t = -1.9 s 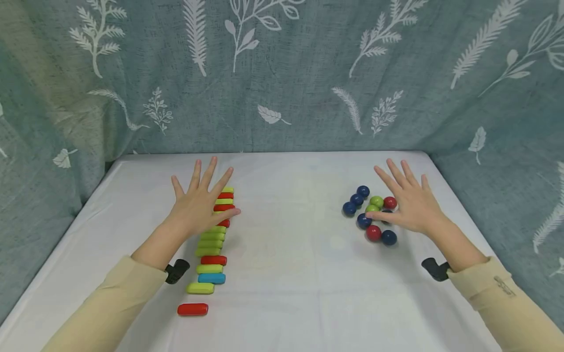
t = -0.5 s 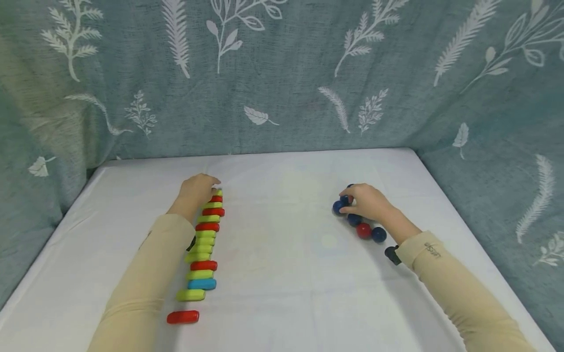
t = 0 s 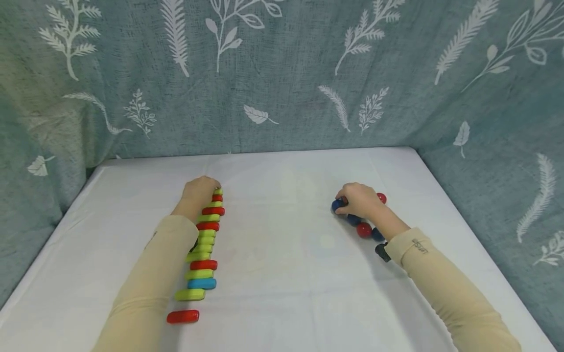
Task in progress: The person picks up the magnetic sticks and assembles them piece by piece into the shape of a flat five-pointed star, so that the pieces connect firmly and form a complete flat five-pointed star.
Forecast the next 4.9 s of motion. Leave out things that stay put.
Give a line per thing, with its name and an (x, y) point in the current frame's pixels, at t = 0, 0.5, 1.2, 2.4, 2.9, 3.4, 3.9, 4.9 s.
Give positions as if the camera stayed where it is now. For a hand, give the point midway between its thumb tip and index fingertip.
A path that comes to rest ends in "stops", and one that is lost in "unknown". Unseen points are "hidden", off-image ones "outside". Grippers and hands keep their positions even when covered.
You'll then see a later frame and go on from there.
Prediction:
lime green magnetic stick: (218, 192) (222, 190) (247, 199) (278, 212) (283, 215) (286, 221) (290, 220) (295, 222)
dark blue magnetic ball: (338, 206) (329, 207) (303, 204) (289, 204) stops
left hand: (206, 192) (211, 189) (239, 199) (269, 210) (273, 214) (270, 209) (211, 191) (214, 196)
right hand: (324, 205) (315, 206) (291, 203) (276, 203) (274, 201) (278, 202) stops

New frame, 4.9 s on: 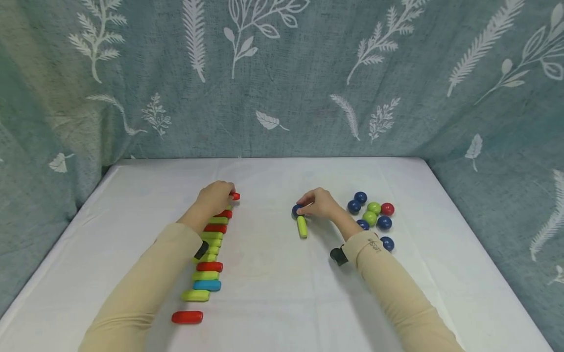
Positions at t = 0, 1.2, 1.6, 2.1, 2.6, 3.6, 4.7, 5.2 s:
lime green magnetic stick: (302, 227) (303, 224) (304, 223) (301, 224) (300, 221) (295, 212) stops
dark blue magnetic ball: (298, 211) (295, 210) (295, 210) (293, 209) (287, 211) (278, 212) stops
red magnetic stick: (234, 197) (285, 213) (287, 214) (286, 215) (271, 229) stops
dark blue magnetic ball: (353, 207) (353, 207) (353, 207) (353, 207) (353, 207) (354, 207) (310, 213) (310, 211)
left hand: (224, 198) (273, 212) (278, 210) (279, 203) (279, 210) (270, 210) stops
right hand: (286, 207) (284, 206) (283, 206) (283, 205) (298, 200) (338, 202) (301, 210) (299, 207)

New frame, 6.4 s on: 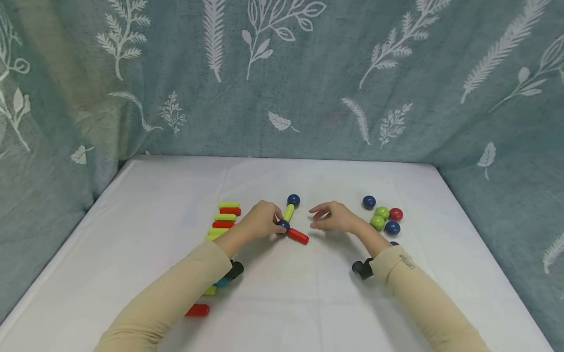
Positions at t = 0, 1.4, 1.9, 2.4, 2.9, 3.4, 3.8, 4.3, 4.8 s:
lime green magnetic stick: (289, 212) (287, 230) stops
dark blue magnetic ball: (283, 227) (288, 248) stops
red magnetic stick: (298, 236) (307, 246) stops
dark blue magnetic ball: (293, 200) (286, 216) stops
lime green magnetic stick: (229, 205) hidden (231, 205) (232, 205) (245, 191) (286, 198) (298, 205) stops
left hand: (274, 225) (245, 205) (219, 200) (220, 202) (234, 191) (272, 197) (285, 203) (287, 206) (282, 209)
right hand: (299, 218) (298, 244) stops

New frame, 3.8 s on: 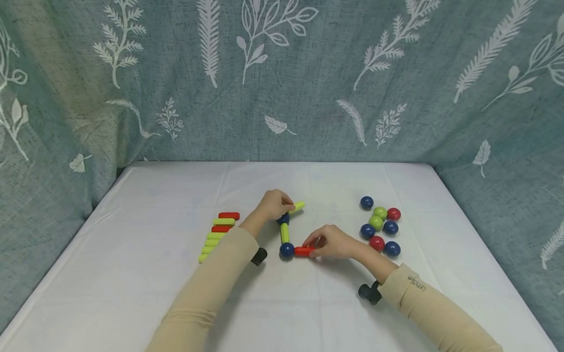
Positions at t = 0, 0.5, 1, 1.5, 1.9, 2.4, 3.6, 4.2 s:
dark blue magnetic ball: (367, 203) (367, 203) (367, 203) (367, 203) (367, 203) (365, 203) (313, 205) (311, 203)
right hand: (295, 249) (296, 249) (298, 248) (323, 209) (346, 195) (351, 199) (303, 202) (305, 200)

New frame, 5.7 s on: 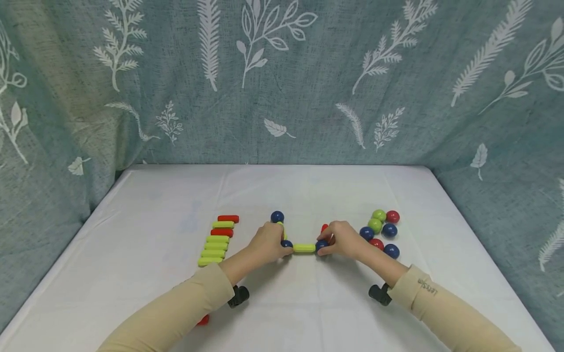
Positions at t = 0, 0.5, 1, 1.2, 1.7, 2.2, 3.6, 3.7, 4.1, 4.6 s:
red magnetic stick: (228, 218) (229, 218) (230, 219) (230, 218) (255, 201) (280, 200) (291, 209) stops
left hand: (277, 245) (235, 213) (219, 215) (218, 216) (242, 202) (266, 202) (272, 212) stops
right hand: (306, 245) (306, 245) (305, 245) (305, 245) (305, 245) (306, 245) (306, 244) (307, 243) (332, 225) (372, 201)

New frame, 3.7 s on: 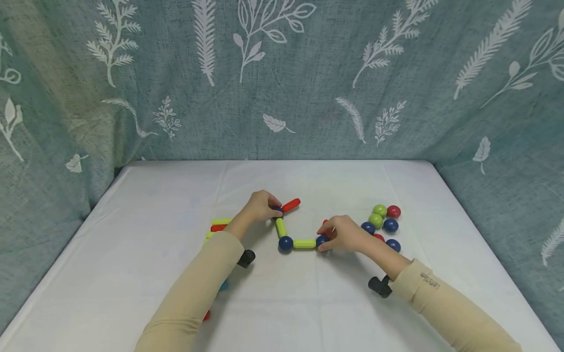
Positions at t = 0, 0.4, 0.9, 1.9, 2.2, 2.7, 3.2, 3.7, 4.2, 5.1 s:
red magnetic ball: (394, 212) (394, 212) (394, 212) (385, 196) (360, 192) (325, 199) (307, 203) stops
right hand: (306, 240) (332, 222) (372, 197) (371, 194) (347, 190) (314, 198) (296, 201) (292, 198) (295, 196) (310, 241)

